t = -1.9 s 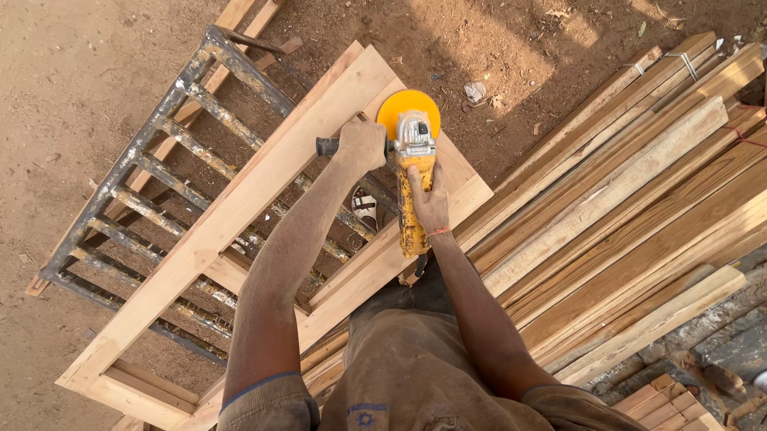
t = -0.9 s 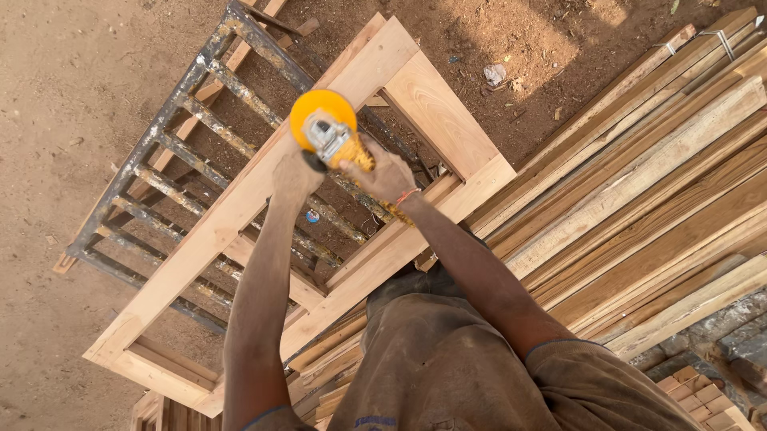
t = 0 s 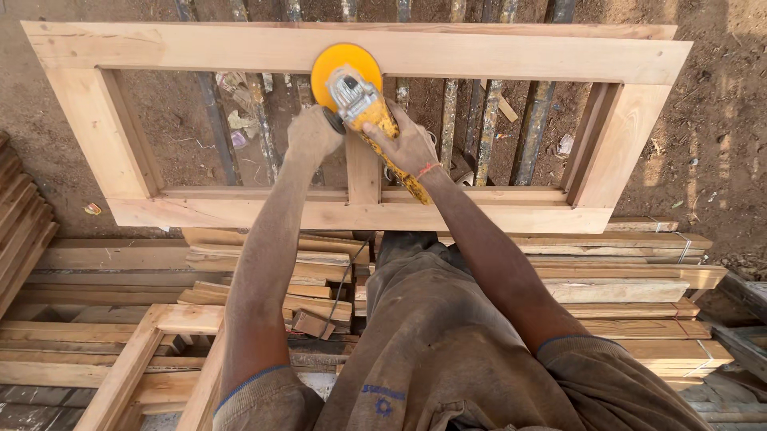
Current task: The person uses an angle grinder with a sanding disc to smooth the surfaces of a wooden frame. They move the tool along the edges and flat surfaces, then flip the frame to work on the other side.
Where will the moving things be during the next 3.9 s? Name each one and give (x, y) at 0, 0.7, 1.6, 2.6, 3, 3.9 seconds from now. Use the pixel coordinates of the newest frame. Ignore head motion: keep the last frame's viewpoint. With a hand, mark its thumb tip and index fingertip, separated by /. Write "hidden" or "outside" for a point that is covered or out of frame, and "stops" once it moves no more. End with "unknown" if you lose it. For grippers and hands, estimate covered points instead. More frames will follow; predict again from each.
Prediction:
yellow angle grinder: (372, 117) (388, 162) (391, 155) (385, 172) (423, 101) (611, 112)
left hand: (342, 119)/(327, 124) (365, 177)/(354, 183) (371, 162)/(356, 165) (367, 182)/(353, 189) (399, 105)/(373, 105) (568, 92)/(565, 75)
right hand: (368, 128)/(390, 100) (381, 180)/(399, 143) (384, 167)/(402, 131) (378, 189)/(394, 152) (424, 118)/(443, 92) (629, 117)/(623, 104)

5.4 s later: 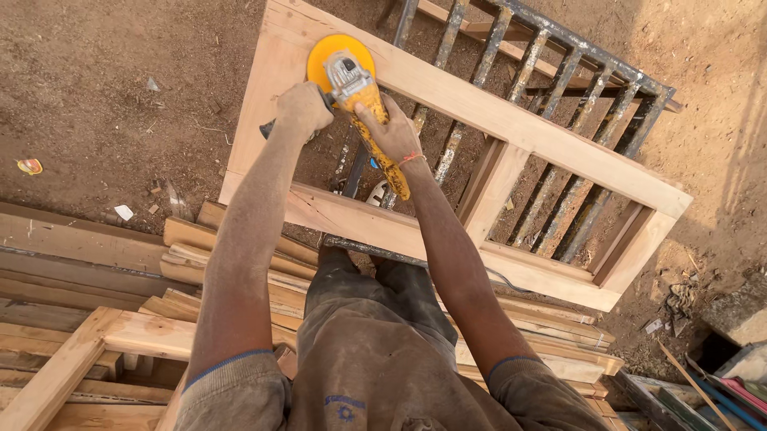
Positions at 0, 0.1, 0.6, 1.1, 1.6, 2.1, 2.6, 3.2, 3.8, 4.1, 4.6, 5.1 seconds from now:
yellow angle grinder: (363, 105) (382, 113) (474, 157) (400, 108) (287, 64) (296, 54) (342, 87) (315, 64) (452, 149) (375, 108) (290, 113) (298, 116)
left hand: (322, 114)/(312, 106) (341, 120)/(331, 112) (435, 147)/(430, 136) (359, 100)/(358, 92) (252, 63)/(241, 61) (254, 59)/(246, 56) (303, 83)/(301, 79) (280, 60)/(268, 58) (424, 122)/(423, 112) (337, 94)/(334, 84) (254, 116)/(245, 115) (271, 120)/(258, 124)
right hand: (359, 108)/(383, 94) (378, 116)/(401, 103) (480, 157)/(486, 149) (401, 104)/(414, 100) (280, 62)/(313, 53) (280, 48)/(315, 44) (334, 85)/(365, 84) (302, 58)/(338, 55) (455, 140)/(460, 144) (374, 105)/(388, 103) (275, 116)/(307, 104) (287, 114)/(320, 100)

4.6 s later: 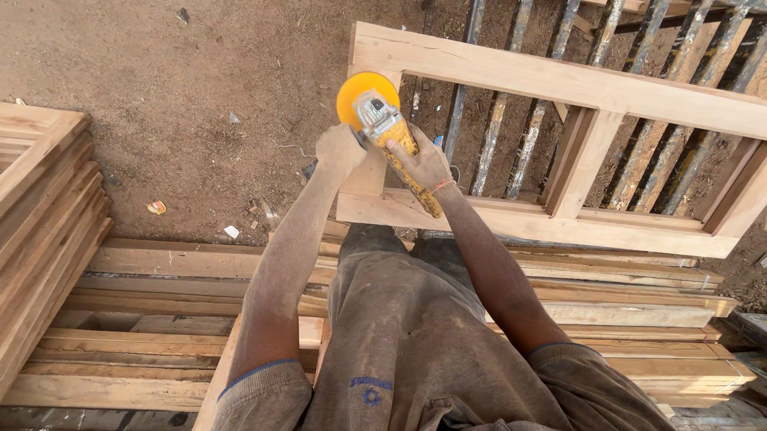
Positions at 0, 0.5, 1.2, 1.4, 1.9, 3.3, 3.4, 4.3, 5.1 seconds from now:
yellow angle grinder: (393, 136) (401, 138) (382, 130) (389, 81) (380, 173) (648, 153) (631, 136) (376, 293) (412, 120)
left hand: (359, 144)/(349, 144) (375, 145)/(363, 150) (359, 148)/(349, 153) (360, 106)/(348, 112) (355, 189)/(344, 196) (608, 131)/(603, 123) (584, 122)/(580, 111) (371, 308)/(360, 306) (399, 142)/(382, 117)
right hand: (391, 147)/(409, 126) (400, 143)/(419, 120) (381, 142)/(398, 114) (385, 94)/(404, 71) (376, 185)/(389, 156) (675, 150)/(667, 147) (655, 136)/(656, 129) (421, 320)/(417, 279) (416, 116)/(427, 109)

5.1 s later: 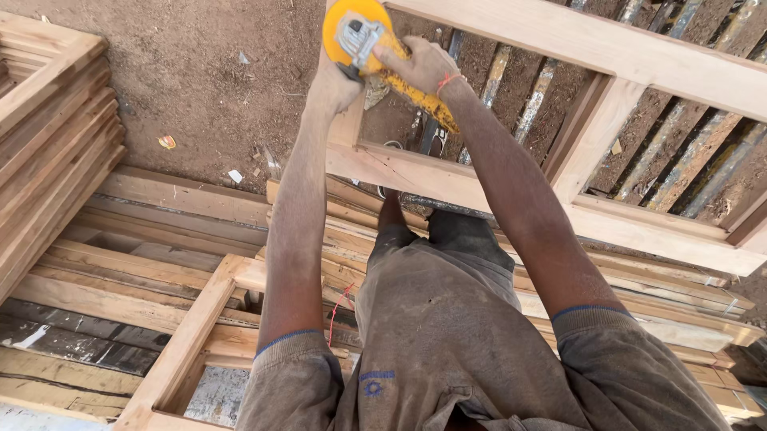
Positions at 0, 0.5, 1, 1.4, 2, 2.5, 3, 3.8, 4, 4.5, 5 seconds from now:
yellow angle grinder: (381, 60) (362, 162) (376, 117) (351, 74) (356, 176) (401, 74) (366, 199) (514, 240) (445, 232) (396, 256) (384, 266)
left hand: (364, 83)/(350, 54) (348, 177)/(339, 179) (357, 132)/(353, 128) (329, 97)/(327, 101) (345, 197)/(337, 202) (370, 89)/(364, 94) (347, 208)/(337, 208) (481, 241)/(471, 238) (425, 244)/(412, 237) (372, 276)/(363, 270) (370, 289)/(363, 282)
right hand: (381, 53)/(404, 50) (355, 170)/(373, 150) (370, 120)/(389, 104) (347, 72)/(369, 54) (343, 185)/(358, 157) (398, 72)/(414, 67) (359, 211)/(377, 196) (511, 257)/(528, 235) (493, 257)/(490, 244) (486, 268)/(464, 238) (504, 217)/(544, 162)

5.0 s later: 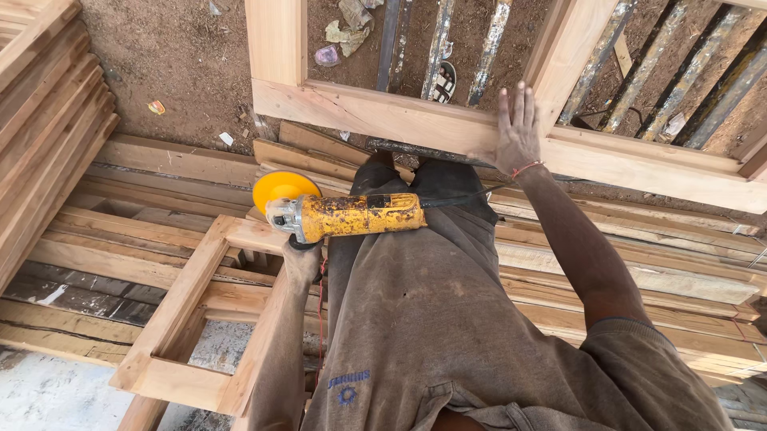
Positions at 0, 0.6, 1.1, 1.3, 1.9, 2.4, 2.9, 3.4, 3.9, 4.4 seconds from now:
yellow angle grinder: (338, 214) (327, 220) (328, 215) (325, 216) (344, 205) (353, 196) (372, 213) (332, 248) (326, 237) (320, 230)
wooden frame with crossbar: (567, 60) (567, 60) (567, 60) (567, 60) (567, 60) (567, 60) (567, 60) (555, 107) (542, 104) (535, 110)
black power cord: (485, 189) (534, 239) (507, 291) (509, 275) (543, 299) (629, 285) (567, 221) (515, 168) stops
left hand: (323, 237)/(318, 231) (308, 236)/(304, 228) (306, 231)/(300, 223) (305, 232)/(299, 224) (319, 224)/(316, 216) (339, 216)/(335, 211) (357, 236)/(350, 237) (331, 275)/(330, 276) (320, 261)/(316, 260) (312, 254)/(311, 253)
right hand: (465, 156)/(508, 90) (480, 223)/(487, 225) (460, 280)/(455, 301) (460, 281)/(466, 305) (493, 297)/(503, 313) (630, 279)/(643, 295) (503, 180)/(535, 147) (465, 179)/(493, 136) (503, 223)/(537, 163) (514, 193)/(550, 148)

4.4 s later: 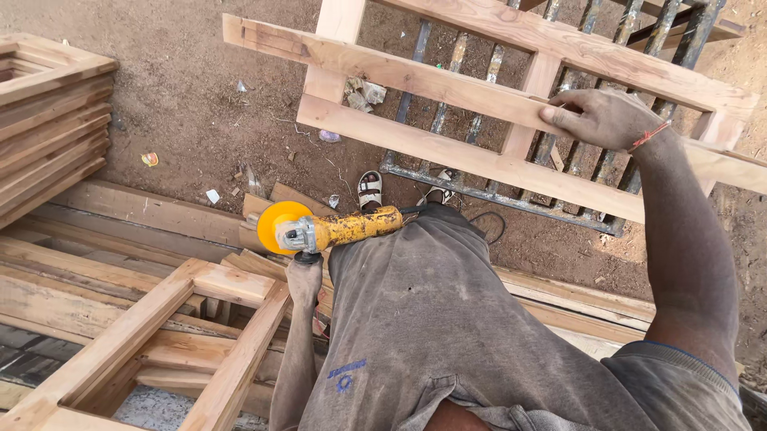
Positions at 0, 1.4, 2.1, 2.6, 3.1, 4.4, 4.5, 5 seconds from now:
yellow angle grinder: (330, 231) (285, 247) (276, 255) (268, 267) (297, 307) (320, 189) (330, 190) (366, 202)
wooden frame with crossbar: (533, 110) (584, 71) (533, 123) (560, 115) (534, 94) stops
left hand: (318, 254)/(314, 258) (288, 265)/(288, 277) (277, 273)/(275, 281) (268, 286)/(264, 295) (303, 318)/(301, 338) (304, 213)/(297, 216) (313, 211)/(307, 213) (346, 219)/(340, 214)
right hand: (546, 115)/(559, 106) outside (542, 156)/(580, 142) (559, 52)/(585, 16) (477, 62)/(490, 49) (373, 212)/(385, 180) (382, 213)/(395, 188) (410, 239)/(434, 219)

